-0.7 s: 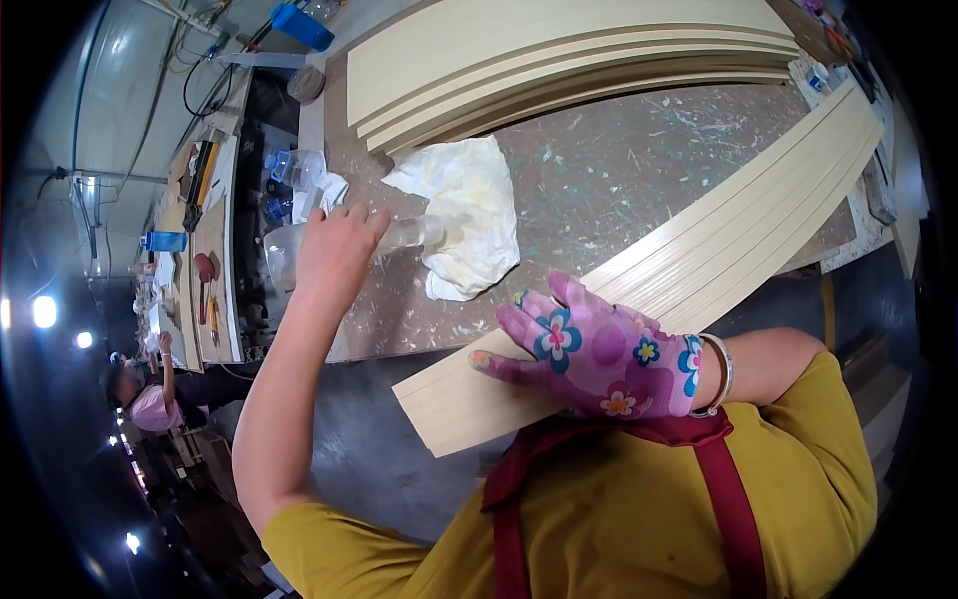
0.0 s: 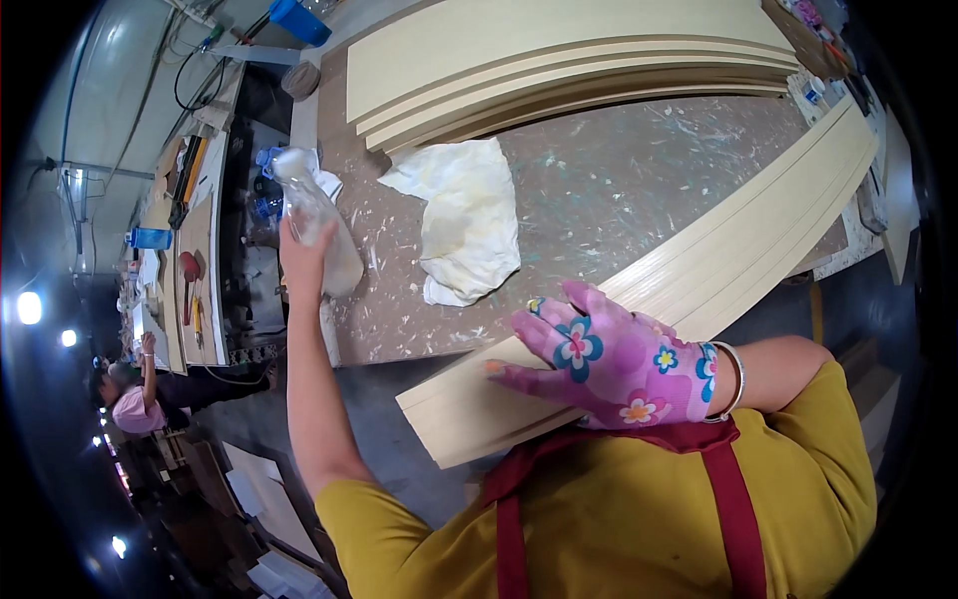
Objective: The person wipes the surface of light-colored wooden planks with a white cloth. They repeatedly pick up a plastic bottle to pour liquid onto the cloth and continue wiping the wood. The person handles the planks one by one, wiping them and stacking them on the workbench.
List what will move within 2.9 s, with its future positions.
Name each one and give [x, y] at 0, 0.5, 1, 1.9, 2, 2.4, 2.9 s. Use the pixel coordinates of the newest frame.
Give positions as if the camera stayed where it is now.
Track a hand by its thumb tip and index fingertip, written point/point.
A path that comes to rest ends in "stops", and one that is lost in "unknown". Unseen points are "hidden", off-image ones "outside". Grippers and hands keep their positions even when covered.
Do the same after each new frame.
clear plastic bottle: [319, 228] [329, 202] [339, 216] stops
white cloth: [465, 219] [465, 219] [468, 223] [448, 369] [467, 375] [434, 402] [459, 378]
bundle of light wooden planks: [681, 288] [660, 297] [621, 329] [534, 331] [533, 333] [547, 335] [559, 322]
left hand: [334, 227]/[297, 209] [354, 200]/[313, 194] [452, 236]/[447, 232] [470, 366]/[484, 367] [470, 365]/[486, 363] [475, 379]/[488, 384] [503, 404]/[495, 412]
right hand: [568, 396]/[495, 368] [567, 398]/[507, 365] [589, 395]/[504, 364] [632, 370]/[545, 302] [635, 373]/[547, 303] [638, 365]/[550, 309] [643, 356]/[551, 314]

